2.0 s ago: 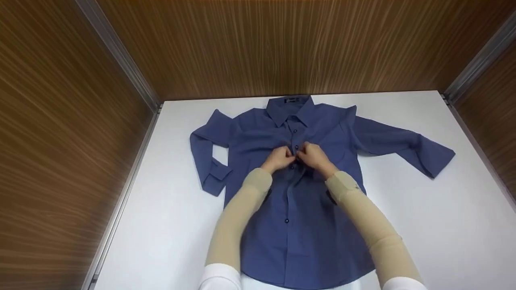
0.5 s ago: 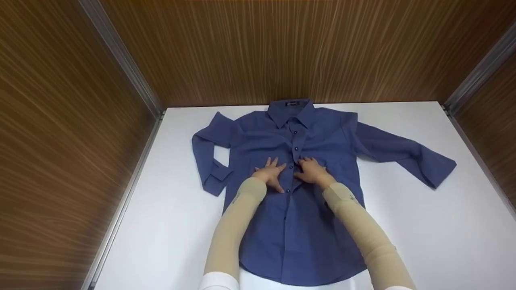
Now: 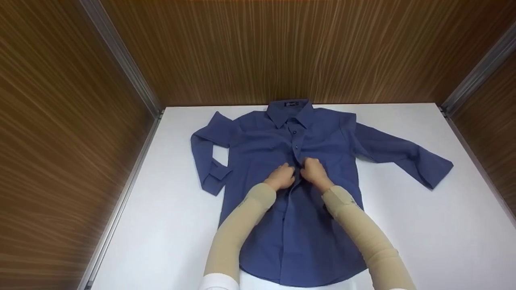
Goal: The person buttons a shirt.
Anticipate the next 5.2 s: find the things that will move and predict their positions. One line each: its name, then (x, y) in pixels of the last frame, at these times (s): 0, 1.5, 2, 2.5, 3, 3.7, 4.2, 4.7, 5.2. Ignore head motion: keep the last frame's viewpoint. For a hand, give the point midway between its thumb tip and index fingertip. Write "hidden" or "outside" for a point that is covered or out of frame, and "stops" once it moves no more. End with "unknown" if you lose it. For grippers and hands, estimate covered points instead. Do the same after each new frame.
left hand: (298, 173) (291, 168) (290, 169) (290, 169) (291, 168) (294, 165) (291, 167) stops
right hand: (309, 168) (300, 167) (298, 166) (299, 165) (297, 166) stops

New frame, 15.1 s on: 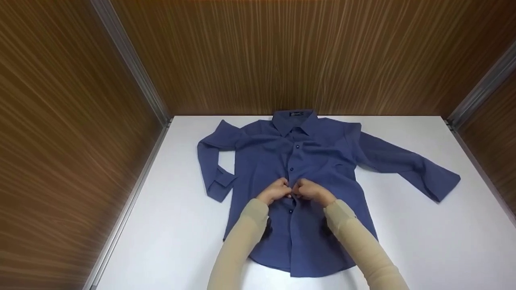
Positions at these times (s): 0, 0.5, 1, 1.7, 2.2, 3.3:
right hand: (303, 190) (300, 191) (303, 190) (301, 190) (302, 190) (286, 186)

